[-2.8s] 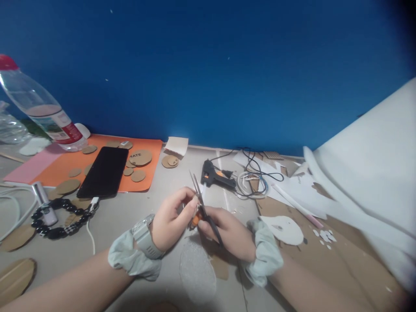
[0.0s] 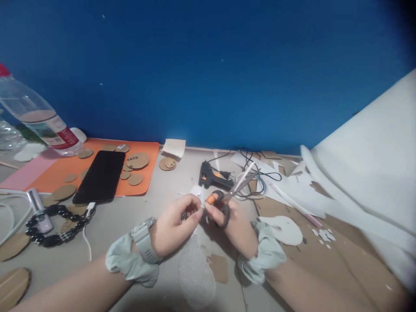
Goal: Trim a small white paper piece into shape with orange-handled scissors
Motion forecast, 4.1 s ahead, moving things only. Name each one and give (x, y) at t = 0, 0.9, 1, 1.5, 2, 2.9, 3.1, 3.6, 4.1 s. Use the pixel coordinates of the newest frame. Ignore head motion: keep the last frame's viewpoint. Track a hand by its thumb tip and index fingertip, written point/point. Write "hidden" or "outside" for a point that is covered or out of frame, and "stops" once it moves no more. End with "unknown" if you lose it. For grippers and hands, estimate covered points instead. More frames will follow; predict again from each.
orange-handled scissors: (228, 195) (220, 196) (208, 200) (199, 208) stops
tiny white paper piece: (202, 206) (199, 205) (194, 202) stops
left hand: (201, 209)/(202, 214) (198, 203)/(199, 212) (194, 199)/(195, 208) stops
right hand: (204, 202)/(208, 208) (206, 202)/(205, 213) (201, 209)/(202, 225) (192, 227)/(197, 231) (194, 226)/(197, 231) (193, 223)/(194, 230) (193, 223)/(193, 231) (193, 226)/(194, 231) (194, 227)/(196, 232)

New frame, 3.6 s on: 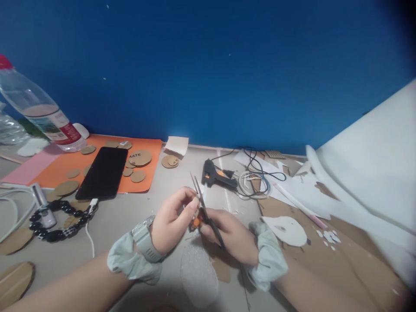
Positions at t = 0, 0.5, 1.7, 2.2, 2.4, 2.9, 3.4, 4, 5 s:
orange-handled scissors: (202, 206) (203, 206) (230, 193) (232, 194) (231, 194) (209, 205) (203, 209) (203, 208) (234, 194)
tiny white paper piece: (198, 201) (199, 201) (207, 207) (207, 207) (207, 207) (199, 202) (198, 204) (197, 202) (206, 205)
left hand: (196, 198)/(198, 208) (196, 200)/(199, 208) (206, 210)/(206, 219) (206, 212)/(208, 220) (207, 209)/(208, 217) (197, 201)/(198, 210) (196, 201)/(198, 210) (196, 199)/(196, 210) (204, 207)/(203, 215)
right hand: (197, 225)/(197, 230) (198, 226)/(199, 231) (207, 202)/(211, 209) (206, 203)/(211, 210) (207, 202)/(212, 212) (211, 219)/(209, 232) (202, 232)/(204, 236) (203, 228)/(202, 234) (208, 201)/(210, 202)

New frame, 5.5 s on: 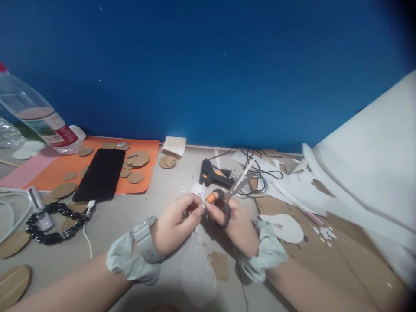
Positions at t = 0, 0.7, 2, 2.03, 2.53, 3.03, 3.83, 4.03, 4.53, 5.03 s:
orange-handled scissors: (229, 194) (200, 207) (200, 209) (200, 209) (199, 208) (230, 192) (225, 190) stops
tiny white paper piece: (203, 205) (192, 197) (189, 198) (189, 198) (190, 197) (203, 200) stops
left hand: (201, 207)/(204, 215) (189, 195)/(193, 206) (188, 197)/(194, 203) (188, 197)/(194, 202) (188, 196)/(193, 203) (198, 200)/(201, 207) (200, 205)/(205, 209) (199, 205)/(204, 209) (198, 205)/(201, 211) (198, 205)/(200, 211)
right hand: (204, 202)/(209, 206) (199, 224)/(201, 233) (194, 223)/(202, 225) (193, 223)/(202, 226) (194, 223)/(201, 226) (207, 199)/(208, 199) unknown

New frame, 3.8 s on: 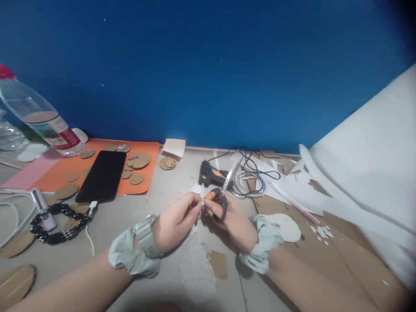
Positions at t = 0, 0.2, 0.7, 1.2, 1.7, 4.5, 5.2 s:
orange-handled scissors: (223, 190) (222, 189) (221, 189) (222, 189) (222, 187) (231, 182) (237, 185)
rectangular white paper scrap: (196, 190) (196, 190) (196, 190) (196, 190) (196, 190) (196, 190) (210, 194)
left hand: (199, 205)/(204, 209) (198, 205)/(203, 208) (198, 205)/(200, 211) (197, 204)/(200, 210) (198, 211)/(201, 215) (188, 199)/(189, 191) (194, 198)/(196, 206)

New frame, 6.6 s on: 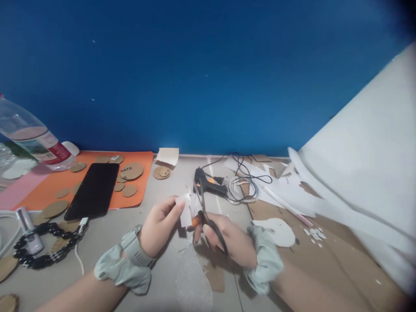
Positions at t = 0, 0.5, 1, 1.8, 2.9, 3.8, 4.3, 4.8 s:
orange-handled scissors: (202, 211) (192, 223) (196, 219) (199, 218) (198, 218) (198, 215) (218, 201) (220, 204)
rectangular white paper scrap: (185, 210) (181, 213) (186, 211) (194, 220) (193, 218) (188, 211) (196, 235) (191, 220)
left hand: (185, 200)/(188, 212) (178, 199)/(181, 215) (183, 207)/(186, 217) (191, 211)/(192, 221) (192, 212)/(198, 215) (184, 205)/(188, 221) (201, 221)/(202, 239) (183, 200)/(187, 214)
right hand: (200, 224)/(196, 235) (191, 248)/(196, 241) (189, 238)/(193, 235) (195, 235)/(195, 241) (194, 233)/(195, 241) (196, 229)/(197, 239) (201, 214)/(207, 220) (200, 219)/(206, 220)

